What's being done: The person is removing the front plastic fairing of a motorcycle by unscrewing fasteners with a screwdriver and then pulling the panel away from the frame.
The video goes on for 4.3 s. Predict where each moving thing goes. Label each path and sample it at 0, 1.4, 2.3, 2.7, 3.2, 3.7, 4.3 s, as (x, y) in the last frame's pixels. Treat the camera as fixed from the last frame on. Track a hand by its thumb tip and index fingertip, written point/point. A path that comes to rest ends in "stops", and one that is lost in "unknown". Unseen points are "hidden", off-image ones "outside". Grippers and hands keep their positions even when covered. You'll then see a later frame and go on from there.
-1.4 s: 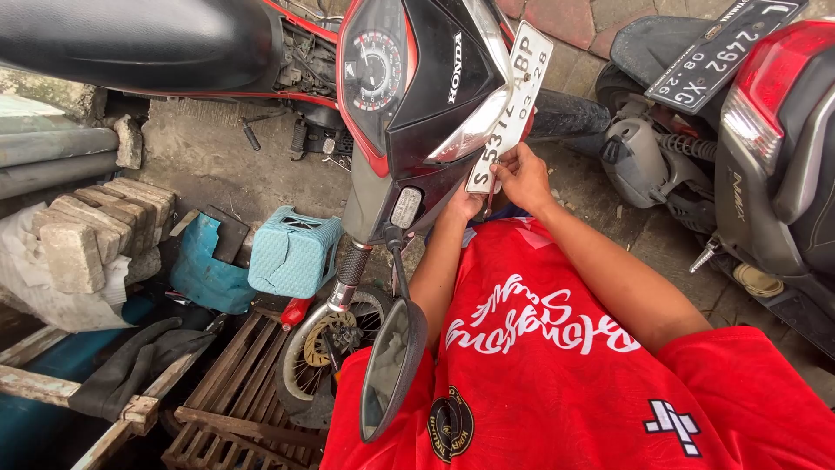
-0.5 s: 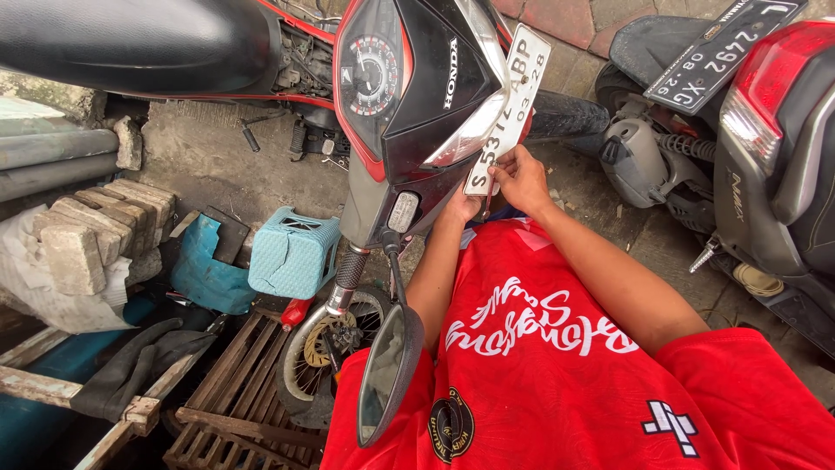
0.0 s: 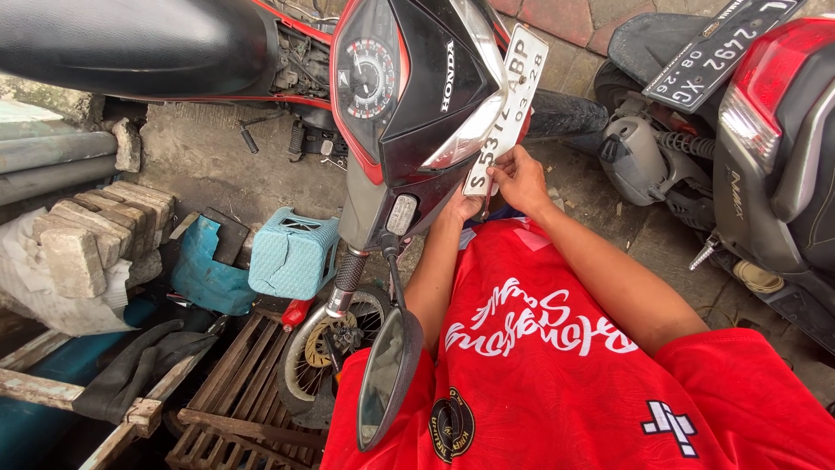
small metal wrench: (488, 198) (491, 161) (488, 152) (491, 149) (495, 145) stops
right hand: (491, 170)/(499, 163) (494, 154)/(494, 156) (491, 153)/(500, 160) (479, 139)/(493, 136) (487, 132)/(496, 132) (511, 111)/(519, 108) (510, 106)/(512, 90)

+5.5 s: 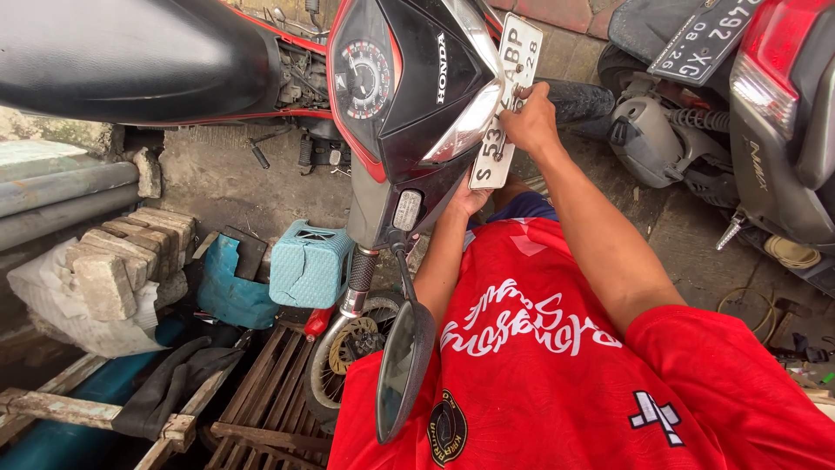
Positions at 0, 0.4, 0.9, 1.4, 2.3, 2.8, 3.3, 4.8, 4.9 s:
left hand: (481, 156)/(493, 157) (476, 153)/(490, 157) (477, 152)/(492, 155) (479, 158)/(491, 155) (479, 161)/(489, 159) (475, 154)/(487, 153) (461, 159)/(475, 155) (488, 164)/(491, 163) (488, 171)/(492, 169)
right hand: (508, 112)/(524, 100) (510, 118)/(522, 103) (511, 116)/(524, 103) (505, 121)/(519, 110) (510, 119)/(519, 104) (496, 132)/(505, 131) (508, 135)/(506, 130) (479, 168)/(493, 157) (478, 168)/(489, 158)

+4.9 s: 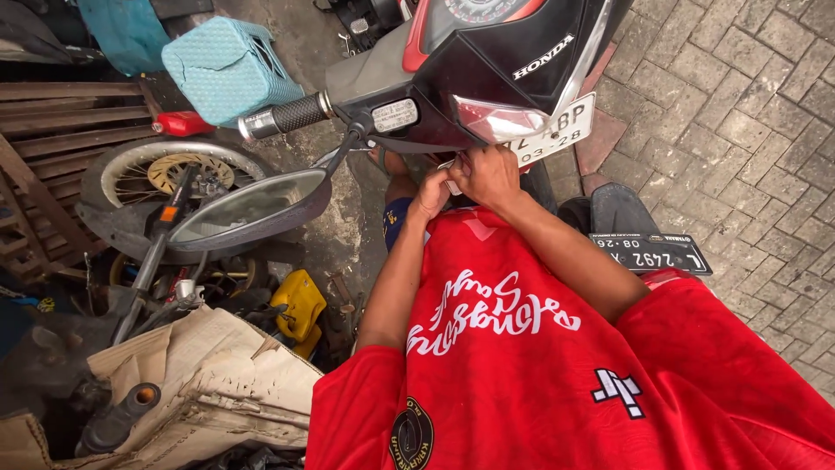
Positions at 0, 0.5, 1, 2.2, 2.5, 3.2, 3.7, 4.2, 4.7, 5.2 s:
small metal wrench: hidden hidden hidden hidden hidden (466, 203) (519, 203) (502, 187) (498, 176) (495, 183)
left hand: (455, 172)/(458, 174) (462, 178)/(463, 176) (454, 175)/(455, 175) (463, 212)/(468, 201) (465, 194)/(473, 180) (458, 198)/(466, 173) (463, 190)/(465, 176) stops
right hand: (457, 158)/(472, 161) (462, 159)/(479, 166) (444, 172)/(441, 168) (449, 194)/(436, 187) (446, 193)/(436, 190) (477, 215)/(479, 211) (538, 225)/(525, 215) (517, 193)/(513, 196) (514, 180)/(520, 182) (506, 194)/(499, 198)

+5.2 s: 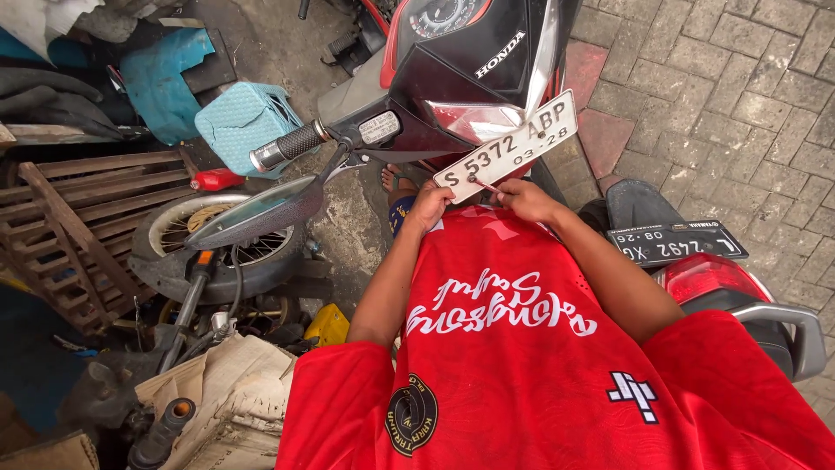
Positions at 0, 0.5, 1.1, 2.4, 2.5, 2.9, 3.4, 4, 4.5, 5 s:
small metal wrench: (485, 185) (481, 187) (493, 168) (485, 171) (485, 172) (482, 171) (481, 182) (488, 177) (480, 171) (479, 173)
right hand: (497, 194)/(492, 200) (490, 201)/(488, 201) (508, 165)/(507, 160) (497, 167)/(501, 166) (495, 167)/(498, 165) (490, 167)/(496, 163) (482, 193)/(478, 201) (498, 184)/(493, 190) (489, 165)/(498, 160) (488, 167)/(497, 159)

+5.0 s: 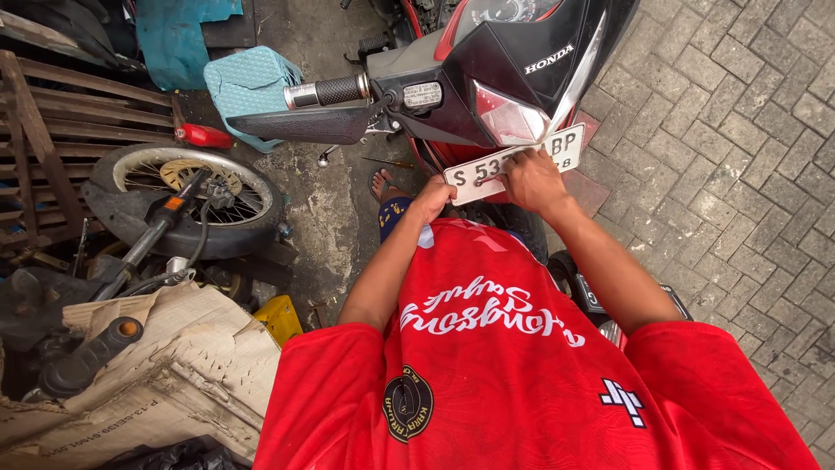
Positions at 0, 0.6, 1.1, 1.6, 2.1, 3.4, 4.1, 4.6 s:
small metal wrench: (491, 179) (496, 183) (492, 185) (518, 187) (526, 202) (613, 112) (580, 117) (574, 126)
left hand: (460, 197)/(464, 187) (462, 196)/(466, 187) (461, 194)/(464, 185) (434, 202)/(446, 182) (495, 198)/(507, 189) (527, 197)/(536, 194) (502, 192)/(510, 184) (502, 191)/(510, 183)
right hand: (500, 176)/(509, 171) (499, 186)/(510, 186) (497, 187)/(508, 193) (524, 190)/(530, 193) (542, 202)/(527, 202) (585, 137)/(587, 132) (575, 145)/(566, 147) (572, 161)/(561, 161)

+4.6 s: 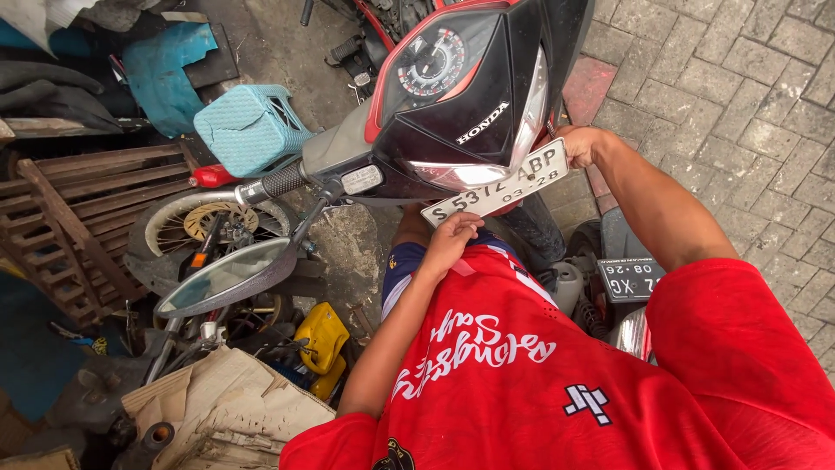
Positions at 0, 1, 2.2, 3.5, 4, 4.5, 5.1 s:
left hand: (472, 230)/(480, 218) (491, 230)/(497, 213) (503, 220)/(523, 195) stops
right hand: (554, 168)/(543, 169) (559, 187)/(542, 181) (538, 180)/(526, 171) (532, 168)/(528, 166) (535, 169)/(528, 167) (541, 177)/(529, 170) (537, 169)/(533, 169)

